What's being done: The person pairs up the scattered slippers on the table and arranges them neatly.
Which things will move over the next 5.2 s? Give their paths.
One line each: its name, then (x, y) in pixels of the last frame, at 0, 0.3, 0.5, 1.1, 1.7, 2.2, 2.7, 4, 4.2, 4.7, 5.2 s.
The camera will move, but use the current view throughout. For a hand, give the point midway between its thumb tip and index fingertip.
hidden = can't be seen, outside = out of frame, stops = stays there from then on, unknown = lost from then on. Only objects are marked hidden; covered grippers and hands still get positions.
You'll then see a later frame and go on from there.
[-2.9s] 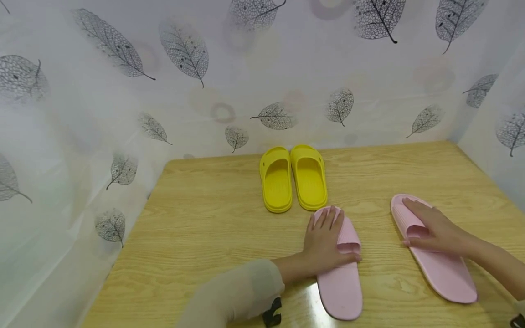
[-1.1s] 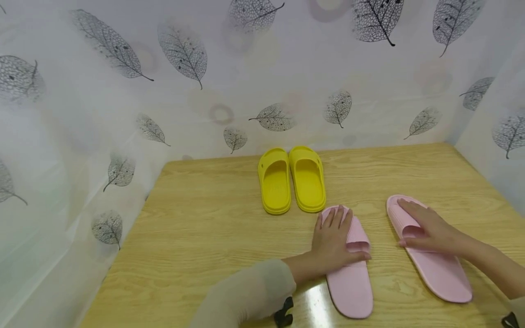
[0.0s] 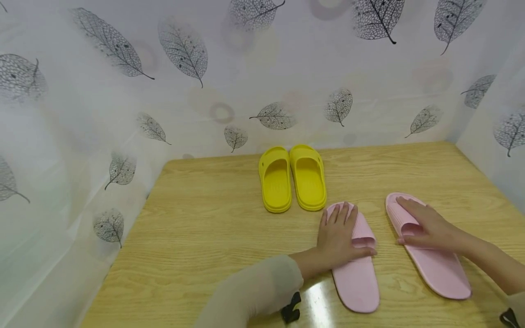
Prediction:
pink slipper: hidden (353, 256) (353, 255) (355, 253) (358, 251) (359, 249) hidden hidden hidden (365, 240) hidden
pink slipper: (427, 245) (426, 245) (426, 244) (424, 243) (422, 242) (421, 242) (419, 240) (413, 236) stops

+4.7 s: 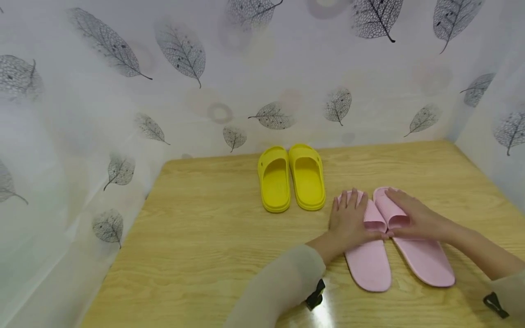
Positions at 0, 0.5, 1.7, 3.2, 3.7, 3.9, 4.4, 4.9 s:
pink slipper: (364, 240) hidden (364, 240) (363, 236) (362, 231) (361, 230) (360, 223) (359, 218)
pink slipper: (413, 236) (413, 236) (413, 235) (411, 232) (409, 228) (408, 226) (406, 220) (404, 215)
right hand: (388, 211) (392, 215) (413, 263) (415, 272) (412, 267) (410, 264) (407, 257) (403, 251)

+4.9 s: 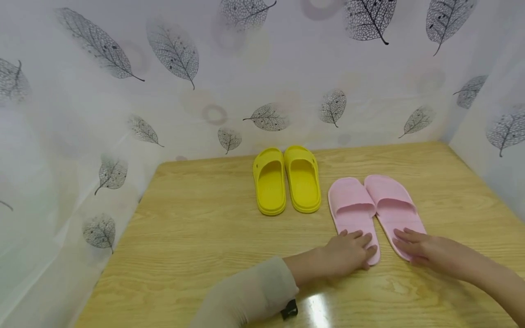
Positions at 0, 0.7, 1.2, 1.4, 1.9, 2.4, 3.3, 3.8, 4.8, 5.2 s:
pink slipper: (354, 220) (353, 213) (352, 208) (352, 207) (351, 202) (350, 198) (348, 190) (347, 186) (343, 177) (343, 174)
pink slipper: (399, 217) (396, 210) (393, 205) (393, 204) (391, 199) (390, 195) (386, 187) (384, 183) (381, 174) (379, 173)
left hand: (375, 260) (373, 250) (371, 243) (370, 241) (369, 236) (368, 232) (366, 221) (364, 215) (359, 204) (357, 201)
right hand: (398, 253) (396, 244) (396, 237) (395, 235) (395, 231) (393, 226) (389, 216) (387, 211) (384, 202) (382, 198)

